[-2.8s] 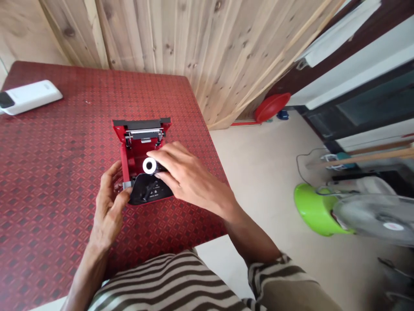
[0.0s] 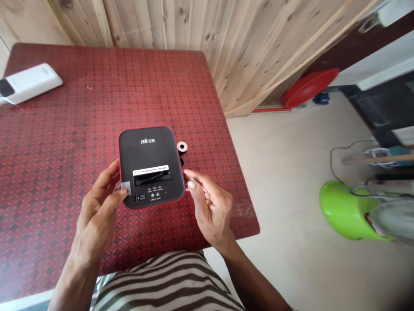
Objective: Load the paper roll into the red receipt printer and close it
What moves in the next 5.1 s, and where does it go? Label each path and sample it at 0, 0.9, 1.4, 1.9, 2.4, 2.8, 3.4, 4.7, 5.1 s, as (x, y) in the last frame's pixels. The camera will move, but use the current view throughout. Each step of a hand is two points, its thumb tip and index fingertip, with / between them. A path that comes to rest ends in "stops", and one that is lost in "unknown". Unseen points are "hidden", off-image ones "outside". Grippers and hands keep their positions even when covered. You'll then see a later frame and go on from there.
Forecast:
black paper roll with white end: hidden hidden (145, 162) (144, 169) (195, 186) (188, 184) stops
black paper roll with white end: (182, 148) (182, 148) (182, 148) (182, 148) (182, 148) (182, 148) (199, 138) (144, 160) (144, 161)
left hand: (128, 183)/(124, 159) (129, 180)/(126, 158) (127, 185)/(124, 161) (134, 186)/(124, 162) (132, 187)/(121, 160) (128, 185)/(120, 161) (133, 185)/(123, 161) (144, 184)/(137, 209) (141, 179)/(136, 202)
right hand: (189, 181)/(181, 172) (203, 170)/(195, 163) (155, 164)/(147, 165) (148, 167)/(146, 162) (191, 191)/(189, 181) (199, 184)/(191, 166) (187, 151)/(183, 138) (152, 160)/(149, 164) (151, 157)/(145, 164)

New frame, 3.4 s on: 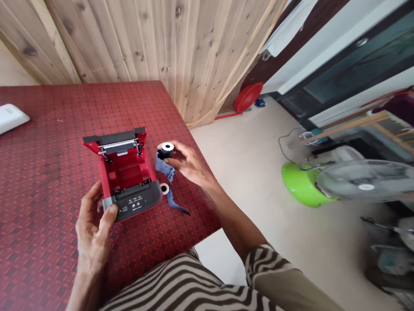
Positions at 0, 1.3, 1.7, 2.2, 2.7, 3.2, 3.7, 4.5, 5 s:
black paper roll with white end: (166, 150) (123, 178) (124, 179) (129, 178) (129, 178) (129, 178) (129, 178) (129, 178) (124, 176)
left hand: (115, 201)/(103, 182) (125, 196)/(121, 221) (122, 194)/(120, 216) (117, 192)/(109, 220) (103, 150)/(104, 146) (119, 184)/(113, 166) (110, 200)/(102, 177) (110, 200)/(103, 176) (138, 214)/(101, 179)
right hand: (159, 162)/(154, 152) (130, 176)/(128, 180) (129, 173)/(125, 181) (132, 196)/(131, 199) (140, 199)/(133, 199) (141, 196)/(135, 201) (167, 181)/(159, 177) (171, 171)/(163, 171) (121, 171)/(120, 177)

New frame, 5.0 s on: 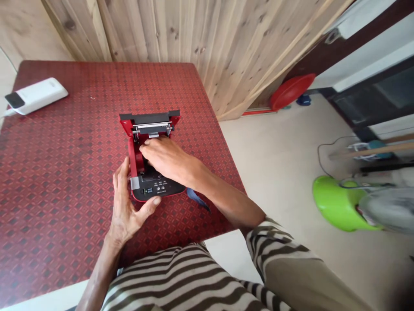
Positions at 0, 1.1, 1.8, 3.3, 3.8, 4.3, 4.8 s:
black paper roll with white end: (189, 179) (189, 179) (202, 169) (154, 162) hidden hidden hidden
black paper roll with white end: (148, 158) (183, 146) stops
left hand: (160, 197)/(129, 158) (155, 192)/(125, 156) (156, 195)/(126, 158) (114, 101)/(124, 111) (147, 165)/(135, 143) (145, 167)/(135, 144) (138, 180)/(130, 161)
right hand: (146, 152)/(144, 158) (174, 152)/(179, 144) (191, 178)/(187, 162) (162, 180)/(160, 181) (168, 187)/(160, 188) (171, 184)/(159, 183) (195, 179)/(189, 172)

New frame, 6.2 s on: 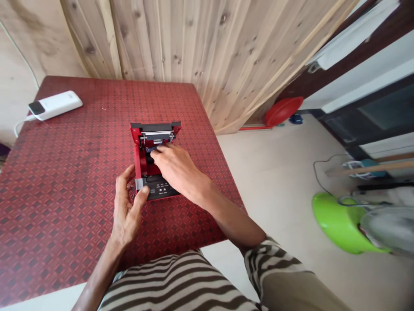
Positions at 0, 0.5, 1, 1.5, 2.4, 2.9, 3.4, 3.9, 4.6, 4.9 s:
black paper roll with white end: (151, 157) (151, 157) (156, 168) (218, 187) (188, 175) (189, 169) stops
black paper roll with white end: (183, 153) (183, 153) (183, 153) (183, 153) (183, 153) (183, 153) (183, 152) (197, 163) (163, 160) (157, 158)
left hand: (145, 184)/(135, 166) (145, 185)/(134, 166) (145, 184)/(134, 166) (147, 184)/(136, 164) (144, 183)/(136, 163) (140, 182)/(134, 162) (144, 184)/(134, 163) (165, 197)/(139, 154) (156, 193)/(153, 205) (154, 186)/(152, 200)
right hand: (157, 156)/(153, 160) (155, 155)/(151, 159) (160, 173)/(157, 168) (212, 200)/(201, 187) (191, 182)/(177, 171) (194, 178)/(183, 164) (180, 159)/(179, 154) (192, 183)/(181, 156) (163, 170)/(157, 161) (165, 158)/(158, 163)

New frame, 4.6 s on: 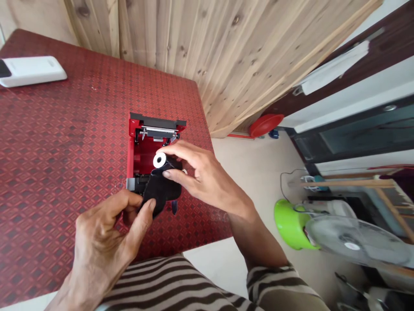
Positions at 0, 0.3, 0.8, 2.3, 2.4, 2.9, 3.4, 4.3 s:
black paper roll with white end: (164, 162) (155, 158) (145, 157) (155, 163) (155, 163) hidden hidden hidden
left hand: (153, 200)/(146, 213) (149, 189)/(145, 205) (130, 187)/(126, 195) (138, 125)/(135, 120) (140, 145)/(131, 131) (141, 162)/(133, 139) (141, 164)/(134, 142) (133, 180)/(129, 154)
right hand: (162, 172)/(155, 161) (162, 158)/(153, 162) (151, 153)/(142, 158) (161, 184)/(154, 184) (162, 185)/(156, 184) (167, 187)/(159, 185) (168, 186)/(157, 184) (192, 177)/(185, 171)

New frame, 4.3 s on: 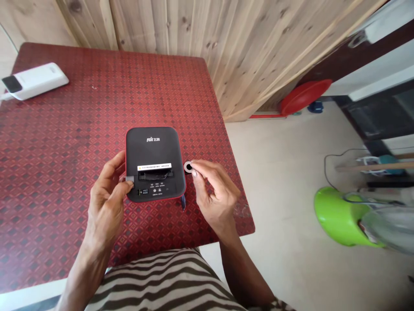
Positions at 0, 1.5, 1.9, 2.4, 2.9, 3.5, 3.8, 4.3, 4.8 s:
black paper roll with white end: (188, 168) (188, 168) (188, 168) (199, 164) (166, 165) (150, 161) (147, 156) (147, 159) (151, 158)
black paper roll with white end: hidden (195, 126) (182, 139) stops
right hand: (196, 172)/(187, 166) (186, 132)/(190, 126) (186, 150)/(186, 139) (188, 172)/(191, 162) (168, 184)/(152, 155) (160, 161)/(147, 160) (154, 155)/(148, 159) (154, 153)/(143, 157) (159, 180)/(149, 182)

